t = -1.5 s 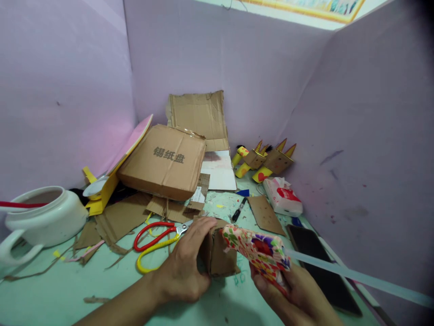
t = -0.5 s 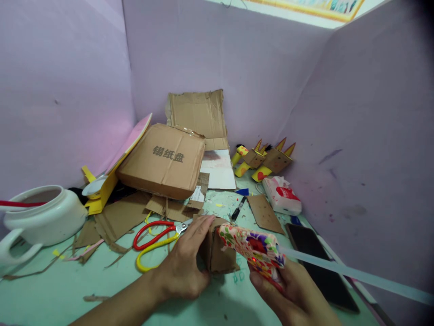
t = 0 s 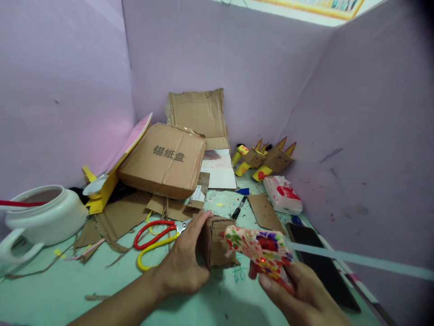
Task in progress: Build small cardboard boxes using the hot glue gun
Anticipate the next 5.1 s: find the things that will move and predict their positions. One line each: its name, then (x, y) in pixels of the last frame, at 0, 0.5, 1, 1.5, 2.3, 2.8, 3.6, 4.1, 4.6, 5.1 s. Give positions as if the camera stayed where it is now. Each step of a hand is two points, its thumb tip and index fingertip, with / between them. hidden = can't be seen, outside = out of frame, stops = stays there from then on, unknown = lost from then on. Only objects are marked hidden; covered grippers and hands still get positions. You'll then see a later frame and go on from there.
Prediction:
small brown cardboard box: (217, 243) (217, 240) (223, 246) (223, 246) (224, 243) (226, 242) (225, 246) (226, 247) (227, 246) (226, 250)
floral-patterned hot glue gun: (249, 228) (244, 217) stops
left hand: (213, 263)/(213, 214) (210, 266)/(209, 215) (217, 277)/(216, 220) (208, 267)/(208, 223) (206, 229)/(209, 228) (210, 244)/(213, 223) (212, 223)/(216, 225) (216, 223)/(211, 228) (219, 223)/(211, 226) (220, 227)/(213, 225)

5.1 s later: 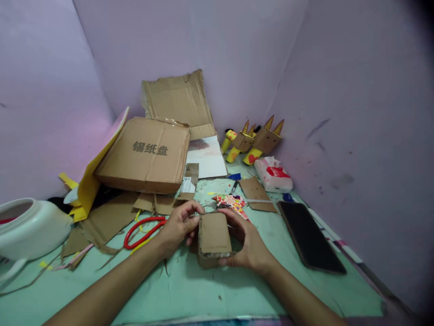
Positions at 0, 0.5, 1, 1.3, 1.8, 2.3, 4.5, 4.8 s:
right hand: (217, 268)/(216, 213) (218, 260)/(218, 212) (224, 256)/(216, 212) (209, 264)/(216, 211) (203, 262)/(214, 210) (206, 260)/(219, 205) (214, 240)/(214, 213) (207, 261)/(216, 213)

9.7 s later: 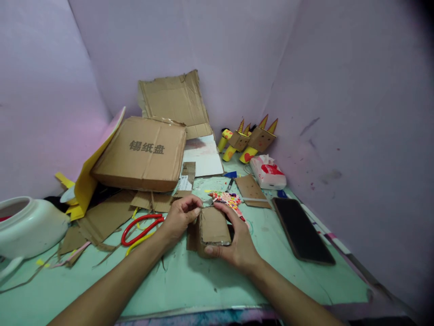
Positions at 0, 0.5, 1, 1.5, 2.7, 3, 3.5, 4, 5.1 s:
left hand: (206, 211)/(200, 209) (205, 211)/(201, 209) (205, 211)/(201, 209) (205, 211)/(201, 209) (205, 212)/(201, 209) (205, 212)/(200, 209) (205, 211)/(201, 209) (203, 250)/(206, 209) (203, 246)/(206, 210)
right hand: (203, 250)/(213, 206) (203, 250)/(213, 206) (203, 249)/(213, 207) (205, 247)/(213, 207) (205, 249)/(213, 205) (213, 249)/(214, 205) (216, 247)/(214, 206) stops

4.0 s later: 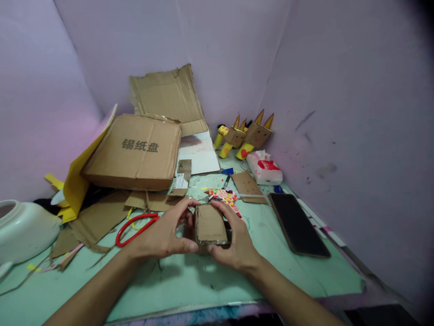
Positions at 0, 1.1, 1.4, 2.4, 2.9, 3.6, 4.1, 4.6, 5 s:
small brown cardboard box: (210, 227) (209, 226) (209, 226) (211, 226) (211, 225) (208, 223) (204, 219) (204, 218) (205, 213)
left hand: (198, 249)/(201, 207) (199, 245)/(201, 208) (201, 246)/(202, 207) (195, 250)/(201, 207) (208, 251)/(200, 207) (205, 247)/(197, 204) (201, 234)/(195, 197) (201, 231)/(192, 197) (206, 232)/(190, 195)
right hand: (213, 244)/(211, 204) (211, 243)/(211, 205) (211, 242)/(211, 204) (212, 243)/(213, 202) (209, 243)/(218, 197) (207, 246)/(217, 197) (211, 229)/(224, 232) (214, 225)/(224, 228) (214, 228)/(226, 221)

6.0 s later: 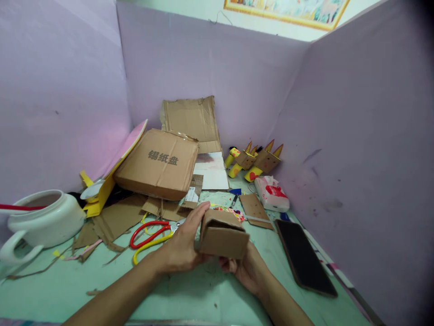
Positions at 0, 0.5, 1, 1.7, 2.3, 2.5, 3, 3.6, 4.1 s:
small brown cardboard box: (222, 235) (214, 216) (216, 221) (214, 225) (214, 229) (213, 224) (215, 230) (214, 235) (214, 234)
left hand: (211, 256)/(210, 204) (212, 233)/(216, 219) (216, 237)/(209, 211) (212, 252)/(212, 219) (211, 254)/(211, 219) (212, 250)/(211, 219) (211, 257)/(211, 222) (205, 240)/(197, 240) (205, 223)/(194, 229)
right hand: (231, 225)/(217, 228) (234, 235)/(224, 211) (235, 234)/(229, 210) (214, 253)/(228, 219) (211, 263)/(226, 223) (224, 263)/(233, 220) (240, 226)/(231, 216) (228, 248)/(227, 246) (240, 230)/(234, 226)

